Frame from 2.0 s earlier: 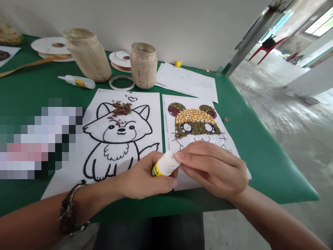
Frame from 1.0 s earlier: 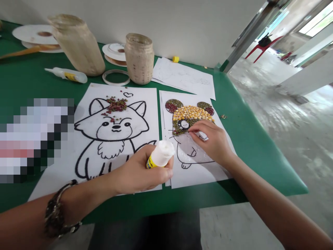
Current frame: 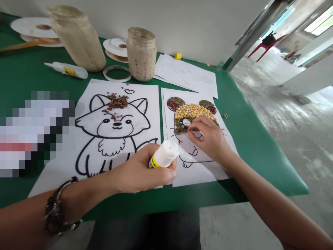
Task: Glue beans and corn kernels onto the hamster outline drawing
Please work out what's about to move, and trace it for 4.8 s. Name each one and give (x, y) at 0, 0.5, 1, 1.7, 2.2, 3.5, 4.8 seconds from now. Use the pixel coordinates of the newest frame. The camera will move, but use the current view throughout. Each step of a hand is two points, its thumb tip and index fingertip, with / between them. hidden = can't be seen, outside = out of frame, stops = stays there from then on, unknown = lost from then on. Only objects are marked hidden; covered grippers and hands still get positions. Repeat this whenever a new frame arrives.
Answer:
white glue stick with yellow label: (163, 155) (164, 155) (164, 155) (164, 155) (164, 158) (163, 159) (170, 160)
left hand: (176, 176)/(164, 178) (176, 177)/(164, 178) (176, 176)/(165, 178) (176, 175)/(165, 178) (176, 179)/(167, 180) (178, 183)/(165, 179) (182, 177)/(174, 181)
right hand: (191, 130)/(189, 133) (192, 130)/(190, 132) (191, 131)/(189, 134) (191, 130)/(189, 134) (196, 127)/(194, 130) (120, 119)/(119, 116) (186, 151)/(181, 153)

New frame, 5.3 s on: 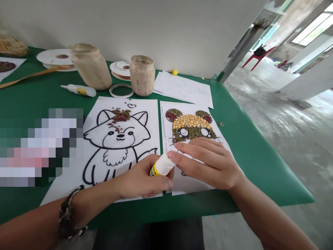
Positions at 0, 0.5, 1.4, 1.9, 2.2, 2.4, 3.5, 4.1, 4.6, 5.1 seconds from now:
white glue stick with yellow label: (162, 166) (162, 166) (160, 162) (161, 163) (161, 163) (161, 163) (166, 176) stops
small green bean: (170, 156) (167, 155) (182, 147) (193, 137) (188, 139) (186, 139) hidden hidden hidden hidden
left hand: (177, 186)/(165, 184) (174, 186)/(166, 183) (172, 183)/(163, 182) (171, 182)/(162, 182) (170, 181)/(162, 184) (171, 181)/(162, 184) (175, 196)/(162, 192) (180, 196)/(167, 192) (178, 193)/(165, 191) (176, 192)/(164, 190)
right hand: (180, 163)/(169, 159) (175, 167)/(167, 161) (185, 151)/(181, 149) (196, 137)/(194, 138) (190, 139)/(189, 141) (188, 139)/(188, 142) (220, 123)/(218, 137) (224, 123)/(221, 135) (252, 111)/(245, 125) (239, 114)/(242, 118)

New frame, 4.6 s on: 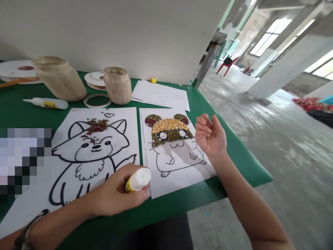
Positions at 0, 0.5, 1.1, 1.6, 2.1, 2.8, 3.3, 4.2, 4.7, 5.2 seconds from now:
white glue stick with yellow label: (138, 180) (138, 180) (138, 181) (138, 179) (138, 179) (138, 180) (138, 181) (128, 173) (129, 170) (129, 168)
left hand: (149, 192)/(136, 193) (147, 192)/(136, 193) (148, 195)/(138, 197) (147, 195)/(138, 197) (149, 196)/(138, 197) (150, 196)/(139, 198) (150, 199)/(139, 199) (139, 193)/(129, 193) (141, 190)/(131, 189) (142, 186)/(132, 187)
right hand: (210, 111)/(207, 123) (201, 114)/(204, 118) (212, 110)/(212, 124) (212, 108)/(214, 126) (215, 109)/(214, 125) (204, 116)/(207, 125) (209, 113)/(208, 129) (105, 121)/(101, 122) (106, 120)/(103, 122) (106, 114)/(100, 115)

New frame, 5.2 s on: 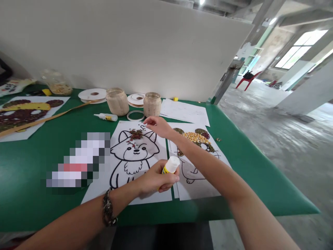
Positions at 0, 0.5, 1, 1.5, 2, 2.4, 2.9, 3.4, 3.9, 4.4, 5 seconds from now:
small green bean: hidden (175, 154) (175, 158) (174, 157) (173, 157) (173, 156) (190, 148) (189, 151) hidden hidden hidden
right hand: (147, 126)/(143, 126) (176, 153)/(176, 151) (178, 158)/(174, 160) (178, 165)/(173, 162) (179, 165)/(173, 163) (180, 162)/(172, 159) (196, 149)/(189, 149) (191, 151)/(190, 152) (191, 151)/(190, 155) (192, 151)/(192, 154) (164, 141)/(173, 143)

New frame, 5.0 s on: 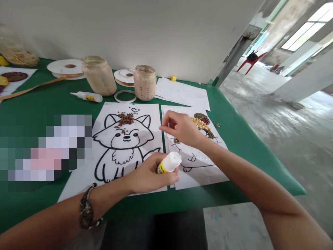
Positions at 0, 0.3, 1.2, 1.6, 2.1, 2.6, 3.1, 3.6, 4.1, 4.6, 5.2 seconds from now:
white glue stick with yellow label: (169, 163) (168, 160) (166, 158) (168, 165) (167, 161) (163, 155) (166, 157) stops
small green bean: hidden hidden (175, 144) (173, 148) (171, 152) (176, 148) (195, 138) (191, 140) hidden hidden hidden
left hand: (180, 176)/(173, 177) (179, 176)/(169, 177) (180, 177)/(169, 175) (181, 184)/(170, 182) (180, 178)/(168, 181) (176, 171)/(165, 177) (178, 174)/(165, 177) (179, 174)/(165, 178) (178, 176)/(164, 178) stops
right hand: (159, 127)/(170, 130) (139, 107)/(143, 114) (175, 141)/(172, 142) (179, 155)/(172, 159) (181, 159)/(173, 156) (182, 156)/(176, 153) (200, 139)/(192, 139) (194, 140)/(191, 143) (192, 140)/(191, 143) (192, 139)/(192, 142) (188, 129)/(201, 140)

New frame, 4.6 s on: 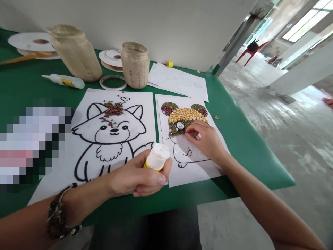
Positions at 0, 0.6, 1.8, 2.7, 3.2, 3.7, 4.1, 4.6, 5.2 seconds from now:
right hand: (188, 132)/(188, 136) (185, 121)/(199, 133) (121, 90)/(123, 92) (124, 111)/(134, 114) (134, 109)/(135, 116) (173, 136)/(161, 121) (173, 149)/(150, 135) (173, 154)/(157, 152) (172, 159)/(161, 159)

